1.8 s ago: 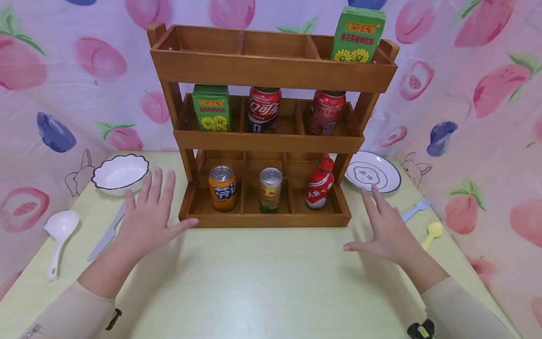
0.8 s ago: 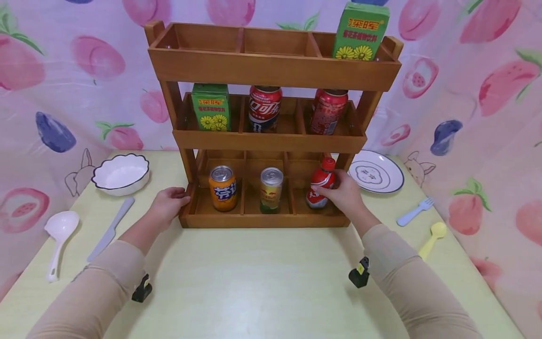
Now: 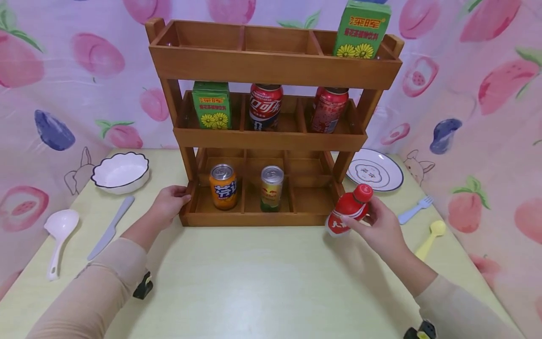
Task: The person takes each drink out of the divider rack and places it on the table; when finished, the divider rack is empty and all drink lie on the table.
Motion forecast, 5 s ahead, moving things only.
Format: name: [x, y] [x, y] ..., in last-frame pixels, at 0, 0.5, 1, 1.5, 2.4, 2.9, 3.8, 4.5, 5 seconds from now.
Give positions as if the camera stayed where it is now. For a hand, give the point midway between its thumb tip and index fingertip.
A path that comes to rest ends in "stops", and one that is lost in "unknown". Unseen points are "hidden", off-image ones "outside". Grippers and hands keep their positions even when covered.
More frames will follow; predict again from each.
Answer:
red drink bottle: [348, 210] [344, 227] stops
slim yellow-green can: [271, 187] [271, 187] [271, 187] [271, 187] [298, 222] [304, 225] stops
right hand: [343, 201] [340, 215] [308, 171] [270, 177] [293, 206] [299, 208] [230, 179] [228, 181] [233, 174]

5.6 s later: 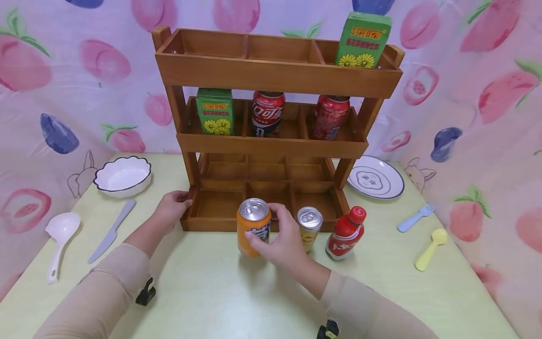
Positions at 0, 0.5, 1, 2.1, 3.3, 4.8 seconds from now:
orange Fanta can: [253, 227] [259, 241] stops
red and pink soda can: [330, 118] [330, 118] [330, 118] [331, 119] [290, 154] [210, 245]
right hand: [256, 217] [262, 229] [263, 231] [326, 113] [287, 151] [214, 223]

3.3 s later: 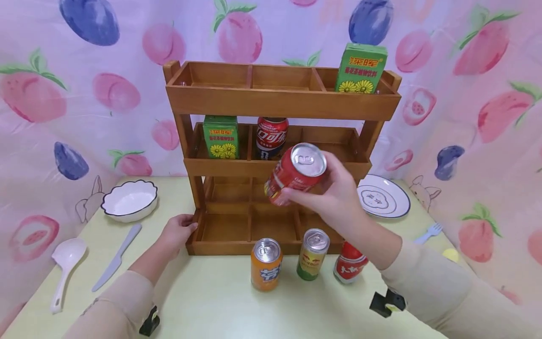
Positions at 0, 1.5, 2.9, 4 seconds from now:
red and pink soda can: [295, 174] [215, 267] stops
red and dark Coca-Cola can: [271, 137] [271, 137] [272, 138] [321, 271]
right hand: [292, 172] [220, 244] [270, 140] [319, 257]

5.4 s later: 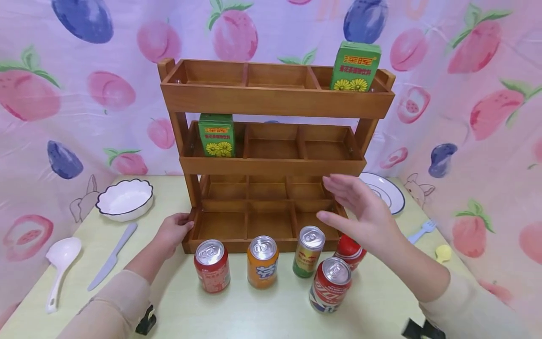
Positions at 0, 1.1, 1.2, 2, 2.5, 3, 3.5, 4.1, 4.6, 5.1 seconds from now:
green chrysanthemum tea carton: [217, 136] [217, 136] [216, 136] [256, 185] [277, 287] [279, 295] stops
green chrysanthemum tea carton: [356, 68] [356, 68] [356, 68] [356, 68] [356, 68] [356, 68] [356, 68] [356, 68] [358, 67] [338, 94]
right hand: [320, 195] [222, 127] [223, 130] [266, 179] [281, 266] [282, 276] [300, 223] [364, 62] [357, 70] [343, 98]

